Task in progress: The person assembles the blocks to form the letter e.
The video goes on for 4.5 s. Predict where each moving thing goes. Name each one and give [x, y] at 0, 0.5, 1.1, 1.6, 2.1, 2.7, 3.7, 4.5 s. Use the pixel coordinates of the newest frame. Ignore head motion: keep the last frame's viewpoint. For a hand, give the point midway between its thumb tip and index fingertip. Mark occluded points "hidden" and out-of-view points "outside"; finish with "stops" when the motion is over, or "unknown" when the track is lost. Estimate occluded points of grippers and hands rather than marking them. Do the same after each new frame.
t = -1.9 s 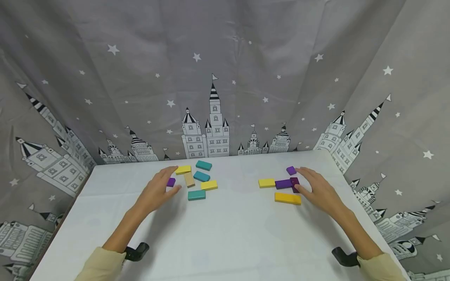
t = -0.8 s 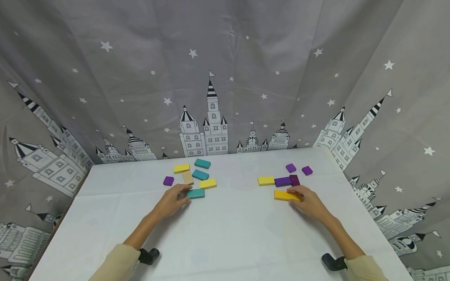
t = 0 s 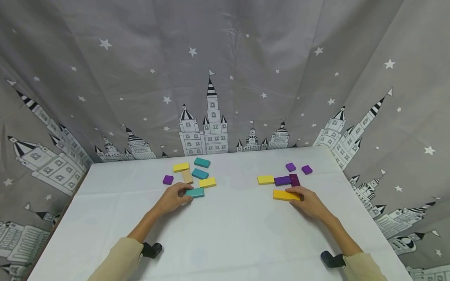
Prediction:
teal rectangular block: [195, 193] [205, 196] [218, 200] [221, 202] stops
long orange-yellow block: [286, 195] [286, 196] [286, 195] [286, 196] [286, 196] [275, 195] [249, 200] [245, 200]
left hand: [184, 192] [194, 196] [207, 200] [211, 202] stops
right hand: [279, 195] [279, 195] [279, 195] [279, 195] [278, 196] [267, 194] [241, 199] [237, 199]

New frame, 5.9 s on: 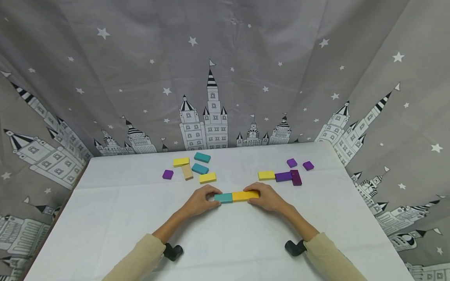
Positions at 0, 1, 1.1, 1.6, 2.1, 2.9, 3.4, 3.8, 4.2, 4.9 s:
dark magenta block: [296, 177] [296, 177] [296, 177] [296, 177] [296, 177] [296, 177] [296, 177] [296, 177] [295, 174] [259, 183]
left hand: [213, 197] [214, 202] [215, 203] [216, 207] unknown
right hand: [237, 195] [238, 195] [237, 195] [237, 195] [237, 195] [276, 179] [289, 179] [289, 180] [288, 177] [253, 185]

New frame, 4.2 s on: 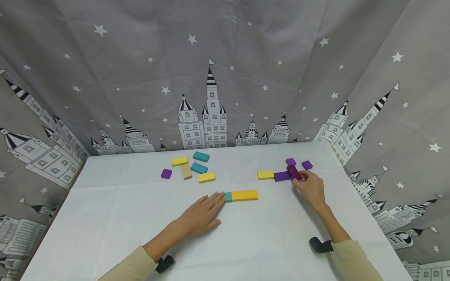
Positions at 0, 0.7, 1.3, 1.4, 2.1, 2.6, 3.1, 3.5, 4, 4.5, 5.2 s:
dark magenta block: [294, 173] [258, 182] stops
yellow rectangular block: [266, 175] [266, 175] [266, 175] [266, 175] [266, 175] [266, 175] [265, 174] [264, 172] [252, 167] [240, 171] [239, 174]
right hand: [287, 177] [253, 184] [250, 185] [250, 184] [249, 184] [259, 175] [261, 173] [259, 172] [248, 168] [235, 172] [234, 175]

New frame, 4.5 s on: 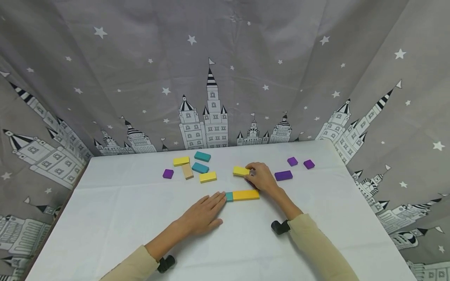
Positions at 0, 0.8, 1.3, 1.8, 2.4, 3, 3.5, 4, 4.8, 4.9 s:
purple rectangular block: [283, 176] [283, 176] [283, 176] [283, 176] [283, 176] [283, 176] [283, 176] [283, 177] [250, 167] [245, 167]
right hand: [237, 172] [235, 175] [235, 175] [235, 175] [236, 175] [241, 172] [278, 170] [278, 175] [246, 167] [241, 167]

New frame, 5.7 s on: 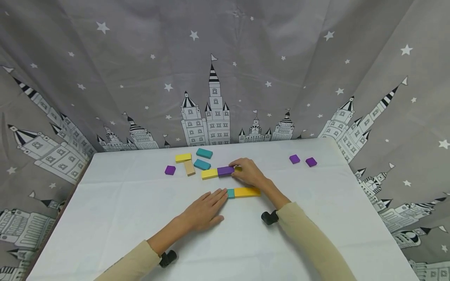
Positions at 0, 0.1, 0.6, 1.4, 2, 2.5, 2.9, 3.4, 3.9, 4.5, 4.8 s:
right hand: [222, 170] [222, 170] [222, 170] [222, 169] [223, 169] [228, 165] [239, 174] [248, 182] unknown

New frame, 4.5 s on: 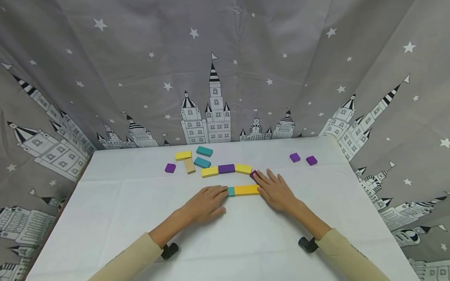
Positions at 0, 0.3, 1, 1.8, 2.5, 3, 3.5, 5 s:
natural wood block: [189, 165] [189, 165] [189, 165] [189, 165] [189, 165] [189, 165] [189, 165] [205, 191]
left hand: [219, 199] [208, 179] [200, 171] [200, 176] [201, 176] [186, 168] [179, 166] [194, 190]

